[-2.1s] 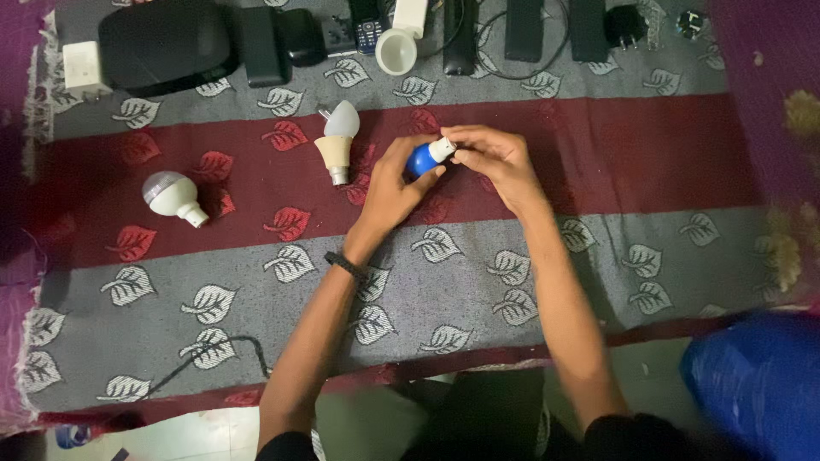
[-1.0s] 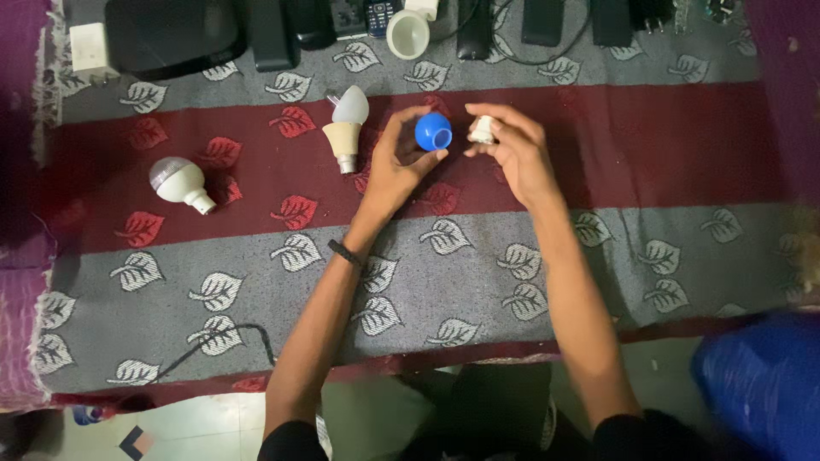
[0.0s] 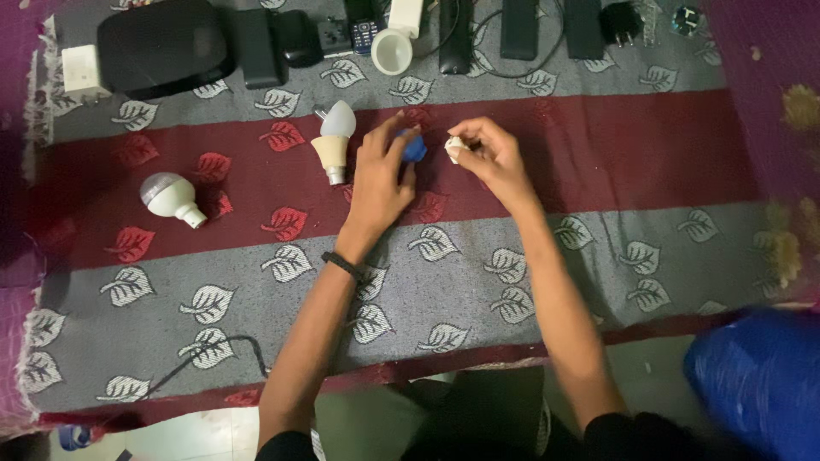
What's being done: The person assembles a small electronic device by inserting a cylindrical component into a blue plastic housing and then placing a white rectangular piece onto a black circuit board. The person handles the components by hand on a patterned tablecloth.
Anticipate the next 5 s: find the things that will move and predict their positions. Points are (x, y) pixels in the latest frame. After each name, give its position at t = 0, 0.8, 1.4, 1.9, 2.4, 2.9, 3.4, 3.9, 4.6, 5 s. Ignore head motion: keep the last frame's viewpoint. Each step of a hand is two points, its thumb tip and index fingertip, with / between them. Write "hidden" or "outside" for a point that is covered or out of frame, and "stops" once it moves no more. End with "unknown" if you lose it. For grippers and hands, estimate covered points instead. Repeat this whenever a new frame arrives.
blue plastic bulb globe: (413, 146) (409, 133) (434, 136) (432, 134) (428, 140) (415, 139) (422, 150) (424, 152) (422, 146) (424, 145)
translucent white bulb dome: (338, 120) (376, 129) (385, 135) (403, 98) stops
small cylindrical glass lamp: (320, 114) hidden hidden hidden (491, 103) (459, 133) (455, 145) (453, 145) (463, 131) (455, 134)
left hand: (406, 168)/(416, 127) (369, 155)/(362, 132) (365, 143)/(369, 132) (430, 162)/(409, 122) (428, 160)/(446, 124) (429, 150)/(403, 121) (441, 169)/(424, 129) (445, 171)/(423, 133) (440, 164)/(414, 121) (440, 162)/(420, 128)
right hand: (451, 150)/(451, 131) (411, 164)/(412, 116) (432, 153)/(437, 120) (419, 196)/(407, 160) (494, 116)/(501, 93) (461, 146)/(461, 118) (452, 158)/(452, 126) (449, 158)/(449, 132) (473, 136)/(472, 111) (463, 142)/(461, 116)

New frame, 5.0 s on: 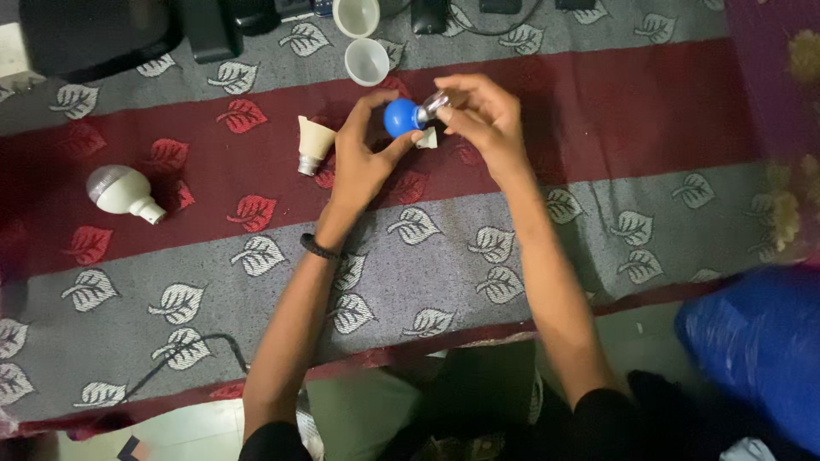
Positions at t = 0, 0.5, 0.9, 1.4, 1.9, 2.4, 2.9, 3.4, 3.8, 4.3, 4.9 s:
blue plastic bulb globe: (402, 118) (402, 120) (401, 121) (401, 146) (393, 136) (399, 127) (400, 140) (391, 139) (402, 143) (402, 143) (402, 127)
small cylindrical glass lamp: (434, 105) (427, 114) (428, 115) (424, 132) (426, 134) (430, 129) (424, 133) (418, 124) (401, 109) (400, 105) (426, 125)
left hand: (421, 136)/(396, 98) (417, 135)/(395, 97) (416, 133)/(395, 98) (386, 114)/(401, 139) (403, 125)/(394, 118) (419, 150)/(399, 103) (423, 147)/(418, 118) (416, 135)/(403, 110) (391, 113)/(387, 97) (393, 115)/(386, 99) (419, 137)/(406, 106)
right hand: (445, 112)/(441, 82) (434, 126)/(432, 95) (432, 129)/(432, 99) (427, 140)/(424, 115) (422, 149)/(424, 125) (424, 137)/(424, 119) (421, 125)/(425, 139) (497, 60)/(474, 42) (543, 61)/(541, 44) (466, 85)/(447, 72) (423, 132)/(417, 118)

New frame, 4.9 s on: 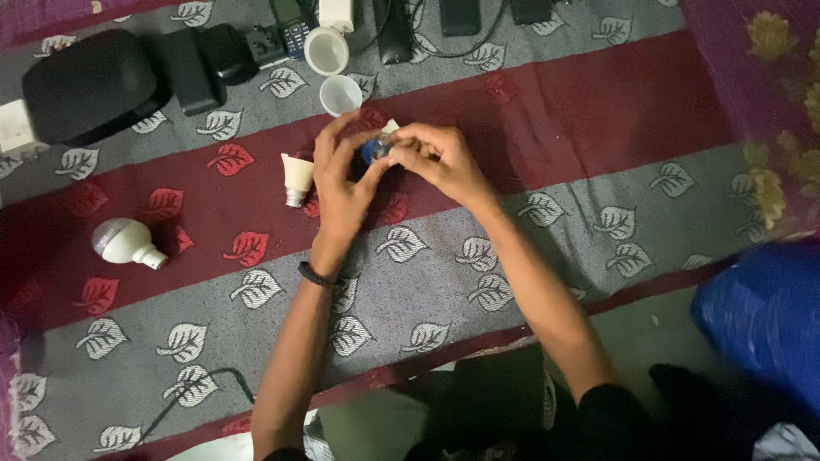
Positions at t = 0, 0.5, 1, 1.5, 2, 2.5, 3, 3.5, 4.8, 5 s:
small cylindrical glass lamp: (384, 149) (400, 131) (423, 127) (418, 139) stops
black mobile phone body: (530, 12) (530, 12) (530, 12) (530, 12) outside (447, 71) (345, 147) (350, 148) (365, 158) (369, 159)
left hand: (393, 159)/(376, 132) (401, 168)/(376, 126) (348, 136)/(350, 134) (378, 151)/(371, 146) (395, 151)/(382, 132) (388, 146)/(364, 105) (346, 134)/(322, 100) (358, 137)/(326, 101) (382, 152)/(336, 106) (389, 156)/(345, 109)
right hand: (396, 155)/(389, 142) (413, 122)/(407, 117) (435, 107)/(432, 116) (414, 130)/(417, 124) (511, 11)/outside (448, 100)/(451, 81) (401, 184)/(385, 163) (408, 197)/(386, 166) (409, 190)/(391, 165) (409, 196)/(388, 158)

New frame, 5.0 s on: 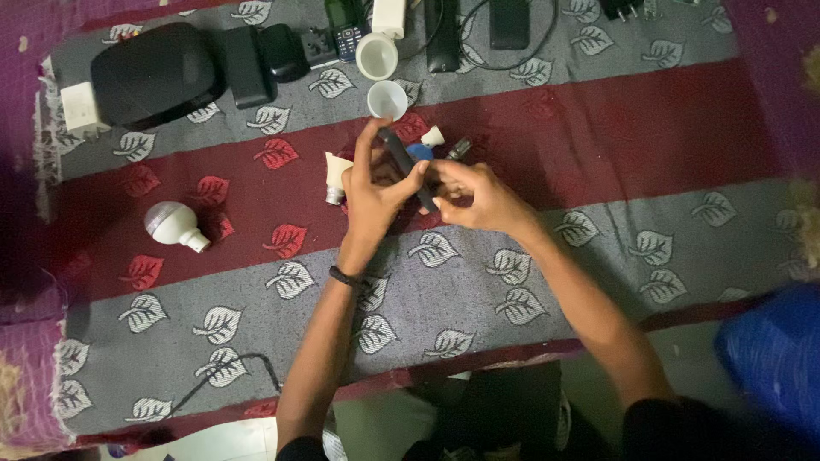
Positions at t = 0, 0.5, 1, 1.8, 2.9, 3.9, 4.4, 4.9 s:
black mobile phone body: (407, 169) (409, 170) (408, 168) (413, 163) (422, 160) (410, 172) stops
black phone back cover: hidden hidden hidden (454, 153) (463, 153) (568, 70) (565, 62) (555, 66)
left hand: (424, 165)/(385, 117) (422, 164)/(385, 117) (420, 167)/(383, 117) (416, 161)/(387, 113) (413, 164)/(400, 119) (411, 162)/(390, 114) (411, 168)/(399, 120) (393, 162)/(401, 137)
right hand: (440, 205)/(422, 167) (440, 202)/(422, 170) (438, 197)/(423, 169) (440, 185)/(447, 129) (466, 163)/(471, 158) (543, 101)/(582, 60) (527, 119)/(535, 94) (524, 118)/(527, 101)

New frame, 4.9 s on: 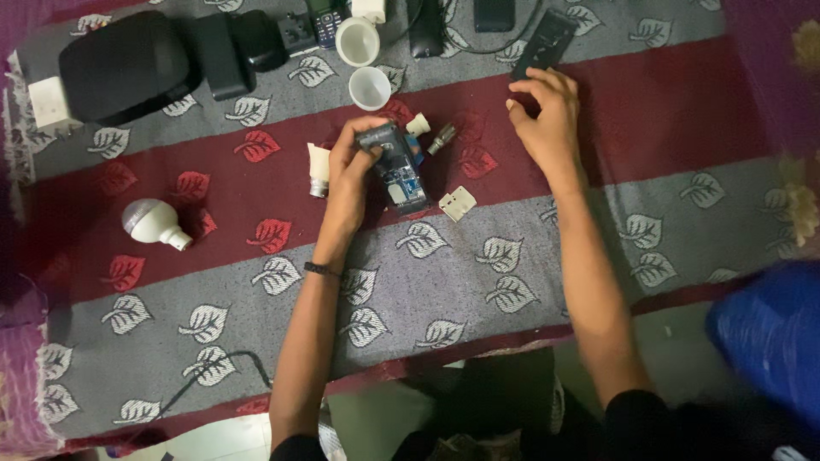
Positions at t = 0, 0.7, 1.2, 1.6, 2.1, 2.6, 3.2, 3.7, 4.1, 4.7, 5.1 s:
black mobile phone body: (393, 168) (390, 167) (389, 166) (388, 164) (392, 142) (394, 143) (394, 145) (413, 153) stops
left hand: (377, 153)/(385, 126) (378, 149)/(378, 127) (377, 147)/(378, 125) (374, 144)/(372, 123) (379, 135)/(363, 101) (385, 139)/(356, 98) (392, 145)/(368, 104) (412, 156)/(390, 108) (425, 174)/(398, 102) (424, 174)/(405, 107) (424, 175)/(405, 109)
right hand: (511, 104)/(514, 86) (510, 105)/(511, 86) (510, 105)/(512, 87) (511, 102)/(512, 84) (408, 181)/(413, 165) (413, 177)/(417, 160) (419, 165)/(418, 158) (437, 168)/(434, 142) (439, 180)/(434, 151) (438, 186)/(433, 155) (436, 180)/(437, 163)

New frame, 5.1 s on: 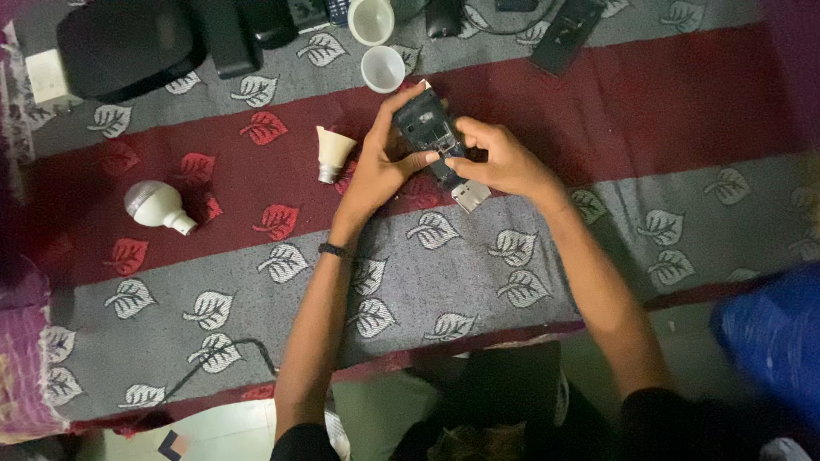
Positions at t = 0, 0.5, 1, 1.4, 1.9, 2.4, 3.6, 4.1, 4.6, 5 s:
black mobile phone body: (433, 137) (432, 138) (429, 136) (430, 134) (416, 119) (419, 113) (425, 119) (430, 119) (426, 126) (435, 124)
left hand: (441, 160)/(424, 88) (440, 162)/(423, 92) (434, 152)/(417, 90) (435, 151)/(418, 87) (419, 130)/(388, 73) (425, 130)/(388, 71) (429, 135)/(404, 78) (440, 144)/(416, 86) (435, 140)/(404, 82) (432, 141)/(410, 84)
right hand: (451, 166)/(453, 148) (451, 166)/(451, 148) (447, 159)/(451, 143) (443, 154)/(455, 134) (447, 156)/(438, 141) (452, 149)/(439, 138) (448, 141)/(441, 137) (453, 140)/(444, 132) (457, 142)/(449, 131) (440, 157)/(448, 124)

